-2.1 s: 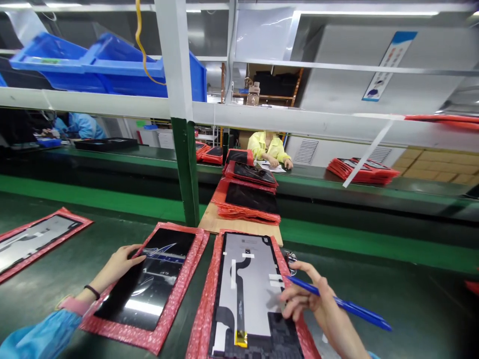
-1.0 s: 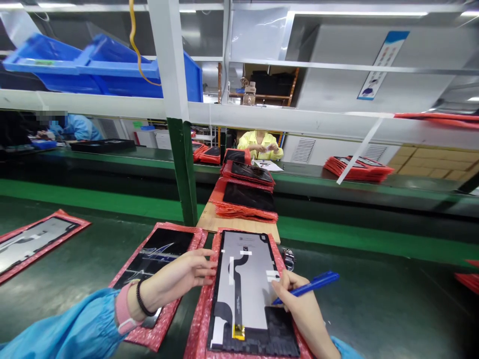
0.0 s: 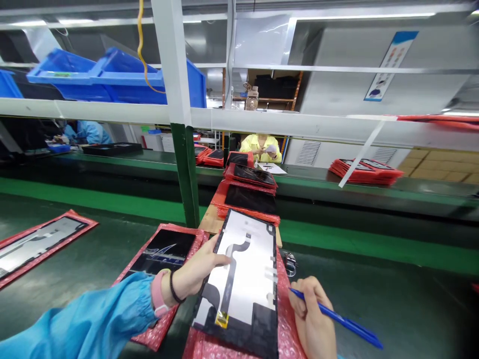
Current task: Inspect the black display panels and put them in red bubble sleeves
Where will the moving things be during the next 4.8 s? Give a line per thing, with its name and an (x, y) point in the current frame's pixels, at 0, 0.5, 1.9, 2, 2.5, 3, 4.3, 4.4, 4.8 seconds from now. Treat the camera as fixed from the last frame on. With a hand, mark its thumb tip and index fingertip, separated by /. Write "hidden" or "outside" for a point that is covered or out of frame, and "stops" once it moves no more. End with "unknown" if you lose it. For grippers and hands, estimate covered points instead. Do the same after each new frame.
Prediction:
blue pen: (337, 317) (373, 308) (345, 284) (342, 283) (352, 284) (357, 287) (356, 289) (354, 290) (363, 287)
black display panel with silver back: (242, 279) (262, 249) (261, 232) (263, 232) (262, 234) (263, 237) stops
left hand: (237, 263)/(237, 240) (248, 222)/(246, 206) (248, 228)/(246, 221) (248, 227)/(246, 219) (244, 219)/(239, 201) (244, 217)/(240, 200) (252, 222)/(248, 205) stops
right hand: (303, 277)/(301, 297) (313, 249)/(303, 257) (300, 238)/(303, 242) (300, 237)/(304, 246) (305, 241)/(305, 243) (307, 244)/(308, 247) (305, 240)/(312, 255) (303, 239)/(312, 254) (310, 243)/(303, 242)

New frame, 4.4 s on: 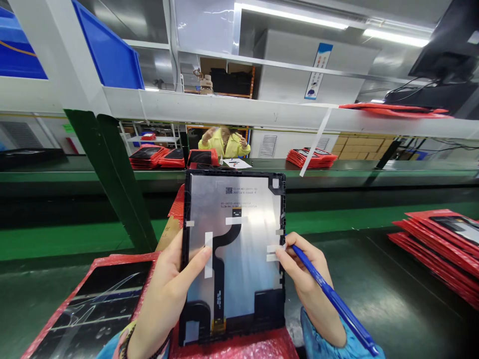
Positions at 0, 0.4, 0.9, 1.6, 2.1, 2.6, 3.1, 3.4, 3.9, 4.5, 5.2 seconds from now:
blue pen: (333, 296) (342, 293) (327, 300) (336, 296) (333, 296) (337, 288) (328, 289) (322, 281) (319, 280) (322, 267) (328, 275)
black display panel with silver back: (234, 253) (232, 254) (234, 254) (234, 255) (236, 255) (234, 255) (227, 253) (229, 250) (227, 249) (213, 232) (250, 245)
left hand: (211, 243)/(207, 218) (210, 239)/(205, 215) (210, 246)/(206, 221) (211, 239)/(208, 216) (217, 246)/(215, 225) (210, 237)/(212, 213) (203, 232)/(203, 209) (205, 234)/(204, 208) (204, 235)/(204, 209) (197, 229)/(196, 212) (220, 256)/(248, 247)
right hand: (275, 246)/(286, 260) (282, 249)/(275, 249) (274, 245)/(278, 258) (277, 249)/(275, 255) (275, 249)/(295, 266) (279, 245)/(279, 260) (275, 263)/(271, 242) (272, 256)/(271, 239) (269, 258)/(268, 240) (293, 230)/(276, 222) (309, 253)/(267, 249)

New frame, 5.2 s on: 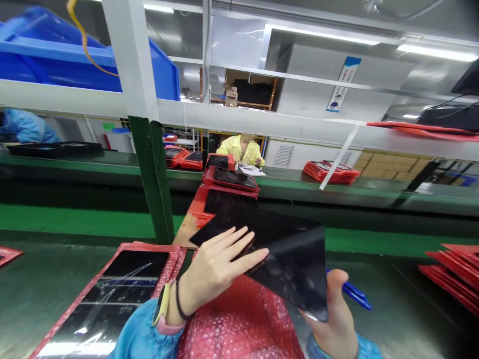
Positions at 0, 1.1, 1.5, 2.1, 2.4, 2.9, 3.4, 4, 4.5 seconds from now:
blue pen: (350, 289) (343, 323) (304, 314) (299, 301) (296, 301) (305, 303) (307, 315) (322, 316) (335, 328)
black display panel with silver back: (269, 249) (268, 249) (244, 227) (228, 216) (221, 216) (233, 218) (235, 221) (237, 227) (228, 245)
left hand: (239, 255)/(268, 251) (203, 214)/(206, 211) (174, 215)/(179, 211) (174, 228)/(178, 226) (169, 241)/(174, 240) (170, 219)/(174, 215) (174, 208)/(180, 205) (177, 209)/(180, 207) (172, 209)/(174, 208)
right hand: (331, 264)/(285, 256) (322, 301)/(282, 260) (276, 314)/(275, 239) (260, 275)/(278, 227) (263, 268)/(286, 227) (274, 273)/(287, 229) (272, 293)/(277, 238) (273, 276)/(270, 257) (282, 281)/(285, 301)

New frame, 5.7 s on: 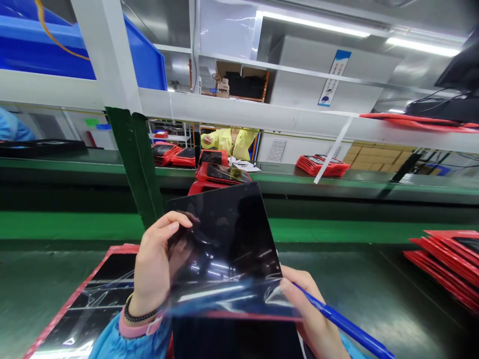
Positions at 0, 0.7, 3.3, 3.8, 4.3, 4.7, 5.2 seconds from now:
blue pen: (341, 321) (308, 318) (312, 248) (316, 251) (315, 253) (315, 255) (325, 258)
black display panel with silver back: (228, 274) (234, 287) (271, 263) (262, 273) (254, 276) (251, 280) (254, 284)
left hand: (182, 222)/(188, 228) (188, 234)/(199, 240) unknown
right hand: (284, 278)/(271, 269) (262, 316)/(266, 242) (284, 237)/(299, 230) (289, 246)/(305, 235) unknown

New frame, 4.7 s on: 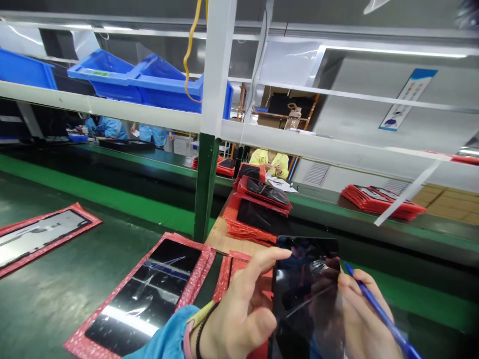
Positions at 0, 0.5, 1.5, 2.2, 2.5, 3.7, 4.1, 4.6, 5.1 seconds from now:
blue pen: (380, 311) (393, 320) (384, 315) (372, 309) (363, 306) hidden hidden hidden (321, 335)
black display panel with silver back: (307, 309) (306, 314) (301, 317) (298, 318) (295, 321) (265, 294) (262, 331) (150, 295) (155, 297)
red bubble sleeve: (238, 284) (238, 284) (238, 284) (238, 284) (238, 284) hidden outside (145, 320) (152, 308)
left hand: (282, 322)/(291, 255) (267, 267)/(278, 239) (271, 251)/(271, 226) (271, 251)/(270, 226) (266, 255)/(266, 230) (260, 307)/(250, 307) (248, 323)/(251, 291) (141, 277)/(157, 257) (179, 256)/(180, 237)
right hand: (339, 282)/(353, 275) (346, 280)/(352, 270) (336, 278)/(348, 273) (321, 274)/(333, 260) (316, 267)/(318, 253) unknown

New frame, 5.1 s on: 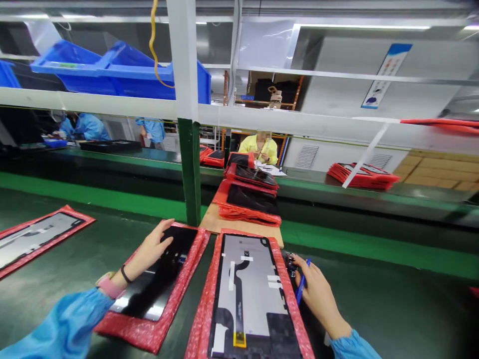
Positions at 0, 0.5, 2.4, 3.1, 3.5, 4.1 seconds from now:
blue pen: (302, 282) (355, 307) (337, 271) (353, 277) (345, 273) (347, 277)
black display panel with silver back: (251, 297) (251, 297) (254, 255) (264, 236) (259, 235) (263, 234)
left hand: (174, 236)/(174, 221) (215, 276)/(219, 266) (238, 237)/(239, 216) (247, 205)/(246, 194) (243, 205)/(240, 193) (249, 210)/(247, 197)
right hand: (295, 272)/(290, 258) (312, 268)/(300, 278) (323, 252)/(310, 247) (305, 237)/(300, 229) (299, 248)/(296, 228) (294, 238)/(287, 243)

